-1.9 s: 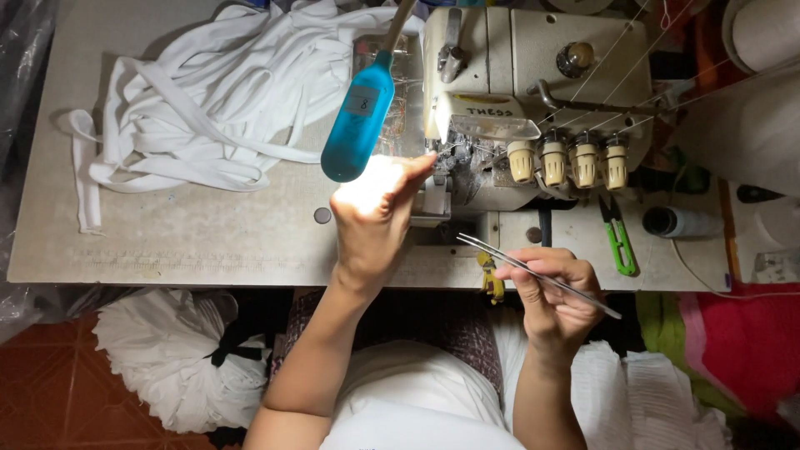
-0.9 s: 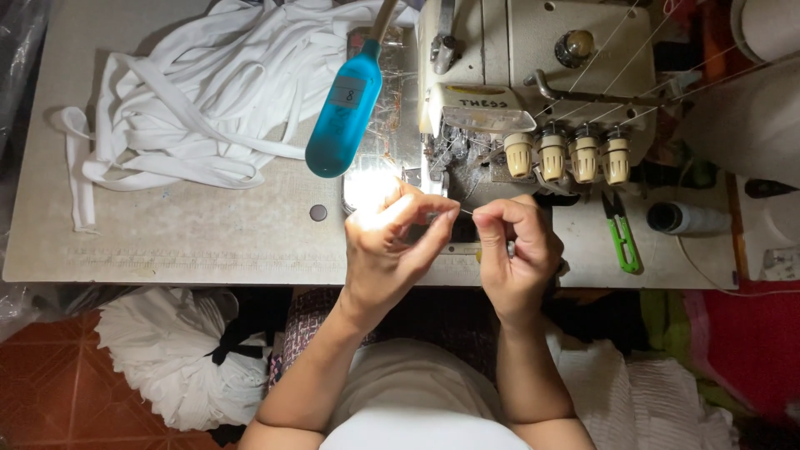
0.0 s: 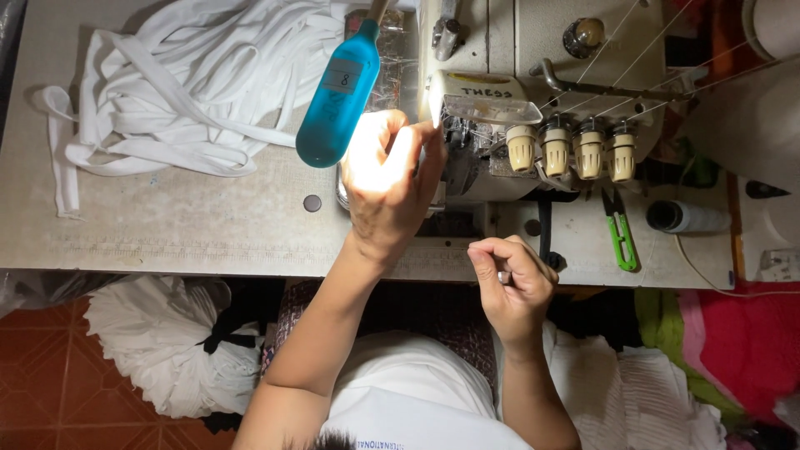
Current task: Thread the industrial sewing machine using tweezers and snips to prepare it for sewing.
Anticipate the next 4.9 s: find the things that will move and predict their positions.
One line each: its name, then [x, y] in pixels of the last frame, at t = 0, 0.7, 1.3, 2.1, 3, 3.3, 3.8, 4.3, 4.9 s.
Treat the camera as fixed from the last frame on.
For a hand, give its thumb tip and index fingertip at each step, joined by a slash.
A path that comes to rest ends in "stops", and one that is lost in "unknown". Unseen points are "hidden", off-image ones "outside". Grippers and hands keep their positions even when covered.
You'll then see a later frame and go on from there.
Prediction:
long metal tweezers: [504, 275] [499, 274] [497, 279] [501, 253] [460, 215] [455, 208] [459, 208] [506, 304] [516, 318]
left hand: [429, 125]/[434, 135] [426, 130]/[431, 138] [428, 121]/[427, 135] [431, 117]/[436, 123] [433, 116]/[434, 130] [433, 115]/[432, 129] [436, 126]/[436, 127] [444, 236]/[474, 215] [452, 225]/[460, 221]
right hand: [471, 244]/[473, 248] [473, 248]/[474, 250] [474, 252]/[475, 256] [491, 253]/[498, 244] [456, 222]/[467, 197] [449, 211]/[463, 187] [451, 203]/[459, 182] [497, 300]/[492, 282] [507, 317]/[512, 314]

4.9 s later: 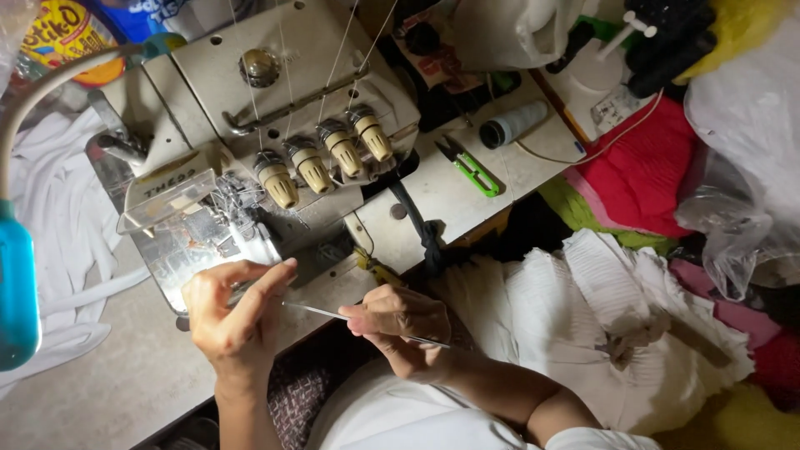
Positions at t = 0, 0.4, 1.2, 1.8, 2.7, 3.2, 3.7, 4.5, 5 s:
long metal tweezers: [365, 324] [363, 336] [371, 293] [254, 261] [368, 223] [314, 245] [382, 255] hidden hidden
white sewing thread: hidden hidden hidden [229, 248] [225, 255] [265, 244] [278, 298] [272, 283] [209, 265]
left hand: [281, 272]/[286, 263] [289, 348]/[291, 338] [201, 263]/[201, 278] [240, 258]/[233, 273] [267, 300]/[274, 303] [299, 404]/[295, 362] [265, 292]/[263, 295] [269, 282]/[263, 288] [190, 264]/[187, 271]
right hand: [362, 326]/[353, 326] [359, 340]/[343, 337] [368, 292]/[359, 286] [232, 254]/[235, 254] [384, 221]/[369, 213] [275, 272]/[273, 259] [333, 268]/[342, 278] outside [460, 170]/[470, 203]

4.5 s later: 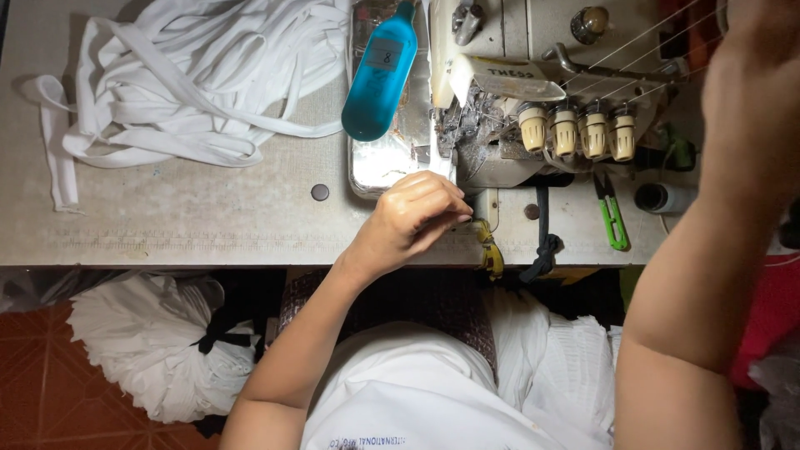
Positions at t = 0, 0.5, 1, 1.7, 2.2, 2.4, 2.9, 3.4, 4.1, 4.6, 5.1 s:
long metal tweezers: hidden hidden [563, 282] [493, 248] [491, 252] [479, 255] [484, 256] [500, 249] [491, 251] [513, 250] [490, 195]
white sewing thread: [470, 217] [433, 171] [395, 123] [438, 198] [453, 210] [445, 217] [455, 211] [443, 128] hidden hidden [441, 124]
left hand: [466, 215]/[462, 216] [423, 161]/[418, 165] [417, 138]/[418, 139] [438, 197]/[435, 204] [448, 219]/[448, 194] [459, 237]/[460, 179] [450, 219]/[449, 208] [433, 127]/[439, 121] [401, 120]/[424, 118] [426, 118]/[425, 119] [429, 125]/[428, 124]
right hand: outside/[744, 28] [709, 228]/[679, 258] [537, 249]/[530, 246] [442, 209]/[447, 197] [478, 210]/[474, 207] [468, 218]/[463, 212] [468, 216]/[466, 212] [481, 211]/[481, 217] [476, 215]/[472, 221] [560, 258]/[498, 218] [474, 171]/[476, 170]

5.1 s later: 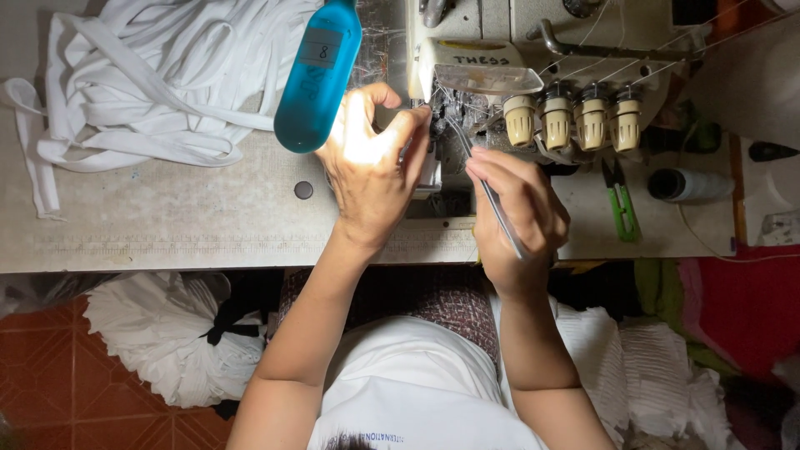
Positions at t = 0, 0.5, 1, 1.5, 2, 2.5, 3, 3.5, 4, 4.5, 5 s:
long metal tweezers: [489, 191] [484, 176] [654, 241] hidden hidden hidden hidden [482, 232] [545, 335] [585, 295] [539, 277]
white sewing thread: [435, 112] [436, 112] [438, 188] [416, 135] [444, 117] [447, 134] [449, 151] [451, 167] [429, 201] [443, 191] [450, 175]
left hand: [422, 114]/[420, 113] [427, 118]/[423, 112] [435, 244]/[453, 244] [424, 171]/[409, 145] [411, 161]/[432, 124] [410, 173]/[441, 108] [397, 192]/[416, 137] [441, 288]/[444, 275] [444, 274]/[444, 272] [434, 234]/[438, 239] [439, 216]/[450, 218]
right hand: [471, 165]/[472, 164] [469, 154]/[470, 157] [612, 231]/[619, 225] [645, 82]/[657, 66] [625, 111]/[643, 100] [650, 66]/[645, 54] [641, 92]/[639, 96] [444, 218]/[439, 200] [521, 325]/[498, 324] [633, 295]/[548, 298] [509, 265]/[528, 261]

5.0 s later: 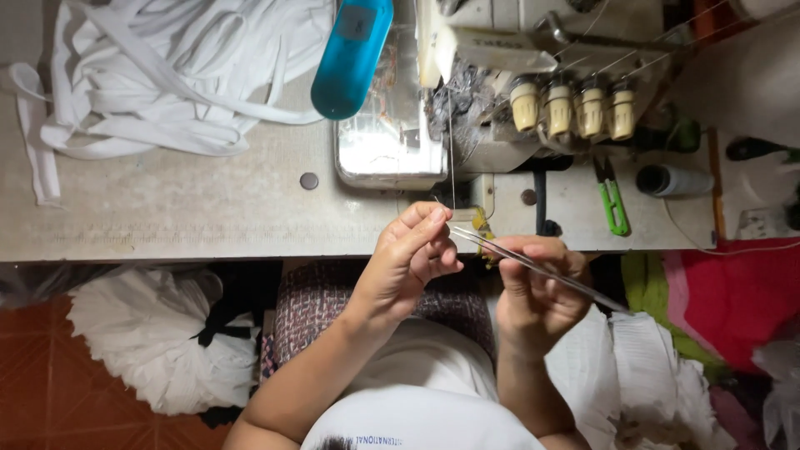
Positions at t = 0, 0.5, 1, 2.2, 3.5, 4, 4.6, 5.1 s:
long metal tweezers: [538, 267] [509, 252] [509, 253] [487, 194] stops
white sewing thread: [451, 172] [462, 170] [462, 168] [447, 188] stops
left hand: [441, 211]/[451, 214] [450, 202]/[460, 210] [449, 204]/[461, 211] [326, 203]/[330, 196] [314, 202]/[318, 194] stops
right hand: [509, 256]/[526, 253] [487, 242]/[504, 248] [485, 241]/[502, 248] [474, 150]/[474, 164] [471, 145]/[473, 155] stops

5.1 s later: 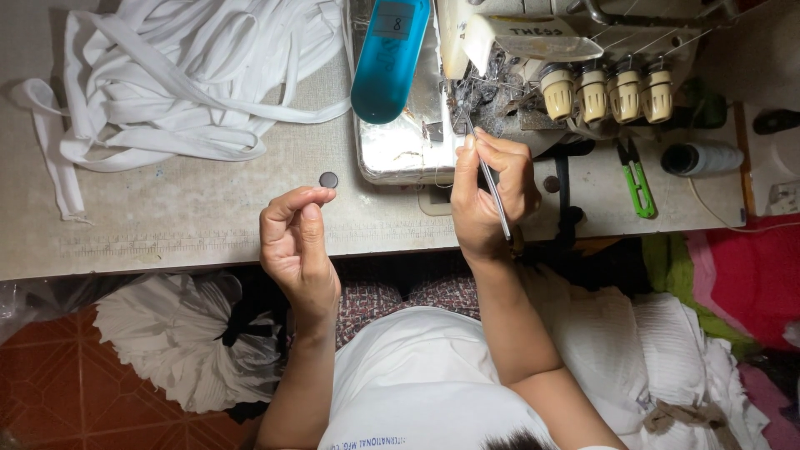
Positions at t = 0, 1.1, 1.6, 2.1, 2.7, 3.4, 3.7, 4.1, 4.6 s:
long metal tweezers: [491, 183] [492, 184] [491, 182] [491, 175] [492, 174] [533, 192] [522, 178] [518, 152] [515, 163]
left hand: [309, 206]/[312, 197] [310, 206]/[314, 198] [309, 207]/[312, 198] [316, 209]/[320, 200] [391, 198]/[400, 184] [457, 146]/[443, 152] [465, 145]/[444, 147] [475, 145]/[451, 155] [469, 143]/[455, 156]
right hand: [472, 138]/[472, 150] [473, 142]/[474, 156] [474, 138]/[473, 153] [471, 135]/[473, 147] [474, 136]/[478, 145] [505, 157]/[518, 161] [499, 151]/[516, 152] [497, 137]/[516, 142] [495, 143]/[504, 142]

